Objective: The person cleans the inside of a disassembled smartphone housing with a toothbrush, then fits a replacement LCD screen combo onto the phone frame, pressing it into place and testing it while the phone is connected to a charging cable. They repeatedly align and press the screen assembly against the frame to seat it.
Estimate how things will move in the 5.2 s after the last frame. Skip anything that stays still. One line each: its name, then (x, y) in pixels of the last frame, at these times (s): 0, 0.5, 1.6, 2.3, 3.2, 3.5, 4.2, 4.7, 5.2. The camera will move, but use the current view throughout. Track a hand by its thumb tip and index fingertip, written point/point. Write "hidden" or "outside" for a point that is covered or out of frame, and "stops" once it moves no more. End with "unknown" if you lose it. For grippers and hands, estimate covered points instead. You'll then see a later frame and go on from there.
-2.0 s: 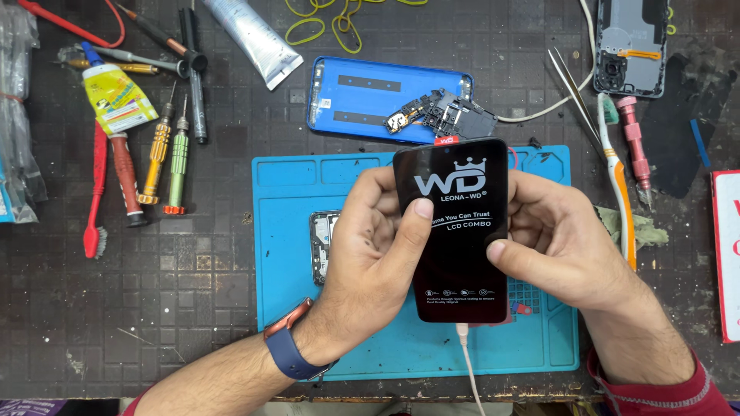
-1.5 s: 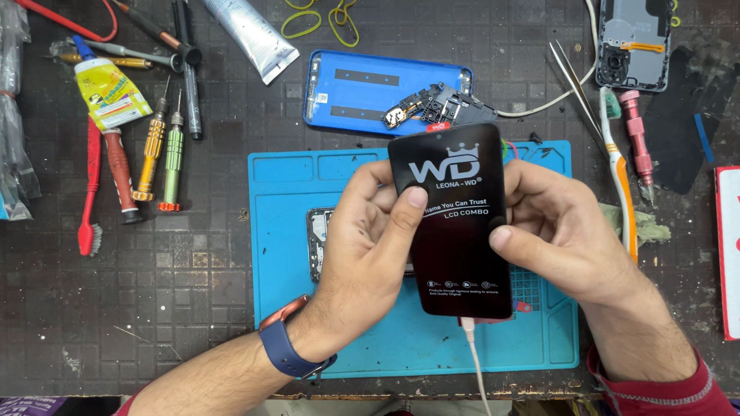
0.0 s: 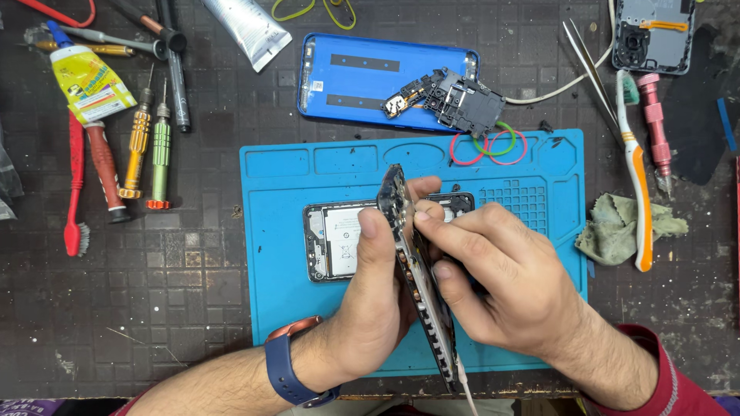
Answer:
black phone assembly with WD replacement LCD screen: (421, 273) (416, 278) (441, 226) (449, 217) (452, 231) (454, 234) stops
left hand: (359, 210)/(434, 189) (349, 215)/(438, 194) (419, 202)/(434, 178) (427, 184)/(415, 199) (433, 195)/(406, 213) (430, 198)/(409, 215) (428, 206)/(399, 227) stops
right hand: (444, 261)/(425, 216) (452, 249)/(429, 220) (465, 270)/(469, 220) (476, 243)/(462, 183) (480, 258)/(464, 180) (483, 258)/(465, 184) (485, 263)/(464, 183) stops

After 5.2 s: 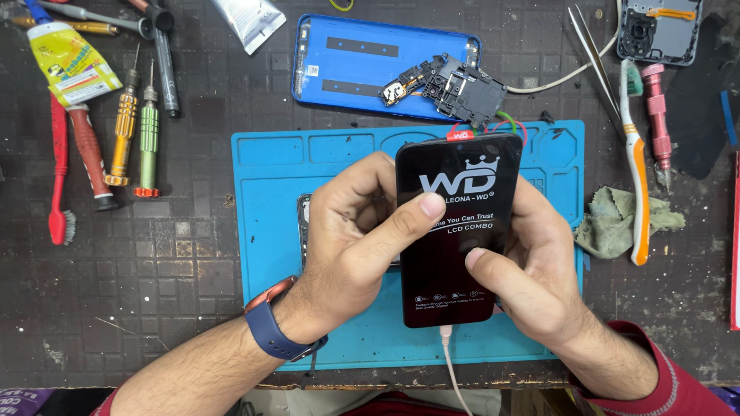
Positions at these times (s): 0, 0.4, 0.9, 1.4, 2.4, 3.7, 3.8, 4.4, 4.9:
black phone assembly with WD replacement LCD screen: (454, 230) (450, 235) (454, 236) (451, 237) (458, 234) (467, 242) (466, 242) (477, 244) (476, 243)
left hand: (428, 202)/(401, 220) (424, 207)/(400, 224) (427, 210)/(403, 227) (428, 208)/(403, 227) (436, 209)/(408, 220) (460, 231)/(422, 229) (462, 233)/(419, 231) (473, 264)/(432, 236) (469, 259)/(428, 241)
right hand: (483, 256)/(463, 179) (490, 251)/(462, 180) (491, 249)/(463, 184) (491, 254)/(467, 182) (492, 250)/(472, 183) (501, 251)/(481, 184) (502, 249)/(481, 185) (510, 230)/(469, 192) (512, 233)/(474, 195)

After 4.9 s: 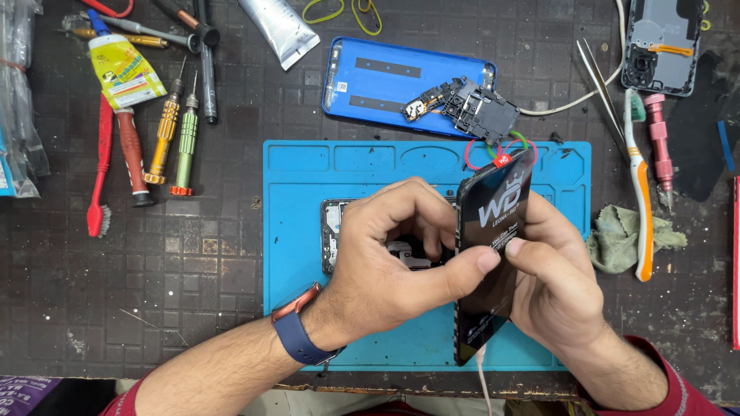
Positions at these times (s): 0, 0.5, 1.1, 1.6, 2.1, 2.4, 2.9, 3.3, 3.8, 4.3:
black phone assembly with WD replacement LCD screen: (489, 252) (489, 250) (493, 249) (487, 245) (488, 245) (485, 244) (470, 242) (453, 247) (432, 267) (419, 293)
left hand: (484, 264)/(445, 247) (472, 243)/(437, 242) (463, 224)/(442, 231) (458, 215)/(447, 217) (455, 208)/(448, 218) (452, 205)/(446, 216) (447, 204)/(464, 199) (422, 193)/(465, 190) (414, 190)/(448, 216) (439, 221)/(450, 253)
right hand: (523, 245)/(487, 208) (522, 249)/(491, 201) (524, 254)/(503, 191) (515, 253)/(501, 190) (516, 253)/(503, 188) (511, 248)/(501, 184) (497, 265)/(494, 224) (504, 284)/(485, 233) (485, 261)/(470, 242) (498, 260)/(511, 227)

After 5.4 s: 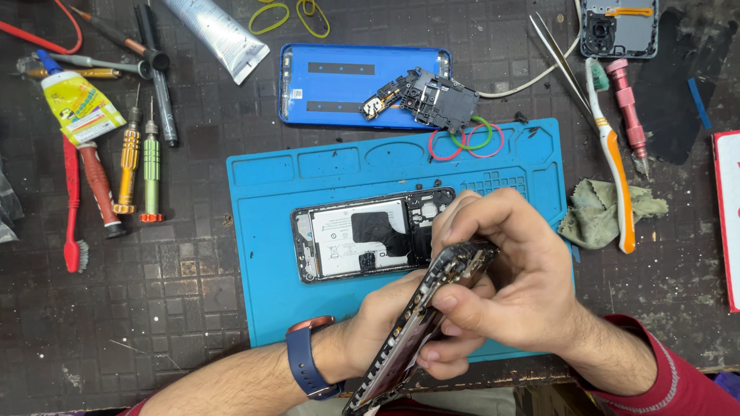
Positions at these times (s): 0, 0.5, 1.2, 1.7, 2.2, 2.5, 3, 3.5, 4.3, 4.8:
black phone assembly with WD replacement LCD screen: (416, 326) (402, 303) (405, 267) (405, 250) (403, 255) (403, 267) (405, 268) (403, 268) (403, 269) (410, 269)
left hand: (449, 275)/(447, 319) (345, 246)/(429, 263) (386, 259)/(416, 231) (418, 232)/(422, 210) (403, 222)/(414, 220) (399, 236)/(415, 234) (402, 238)/(419, 231) (405, 241)/(421, 237) (403, 240)/(420, 238) (418, 242)/(433, 241)
right hand: (441, 295)/(457, 241) (455, 272)/(463, 190) (470, 232)/(462, 207) (468, 254)/(454, 217) (447, 286)/(453, 246) (461, 269)/(451, 262) (456, 270)/(459, 270) (455, 276)/(461, 274) (457, 271)/(459, 270) (461, 261)/(465, 265)

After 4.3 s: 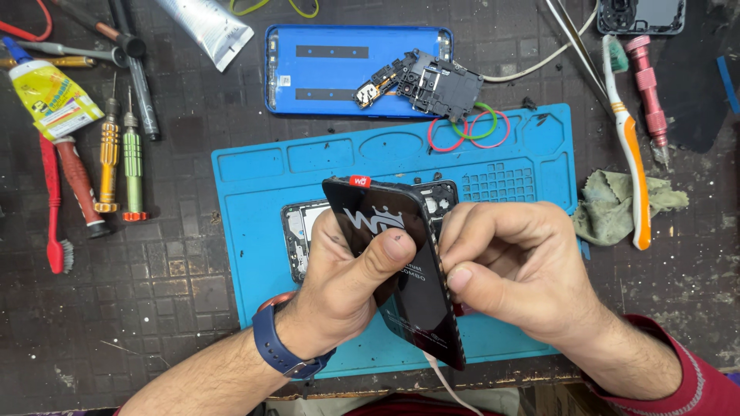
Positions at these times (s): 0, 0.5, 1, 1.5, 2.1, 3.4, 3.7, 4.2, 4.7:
black phone assembly with WD replacement LCD screen: (401, 269) (409, 269) (417, 272) (423, 274) (414, 273) (411, 269) (414, 271) (417, 272) (412, 274)
left hand: (401, 240)/(419, 236) (416, 242)/(433, 240) (430, 243)/(452, 241) (434, 243)/(460, 228) (417, 238)/(441, 235) (412, 235)/(426, 234) (419, 240)/(433, 242) (426, 243)/(439, 240) (419, 248)/(435, 243)
right hand: (459, 272)/(461, 270) (463, 261)/(468, 264) (476, 238)/(478, 247) (485, 242)/(482, 246) (471, 263)/(470, 250) (467, 276)/(464, 265) (473, 282)/(470, 272) (477, 284)/(475, 274) (469, 291)/(465, 282)

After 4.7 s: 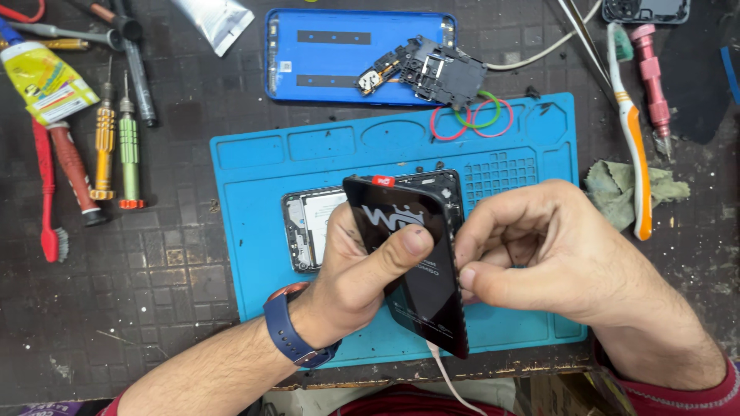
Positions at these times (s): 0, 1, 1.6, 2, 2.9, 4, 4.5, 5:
right hand: (469, 281)/(464, 272) (482, 278)/(481, 265) (483, 277)/(481, 270) (483, 271)/(482, 267) (489, 267)/(487, 261) (485, 271)/(486, 266) stops

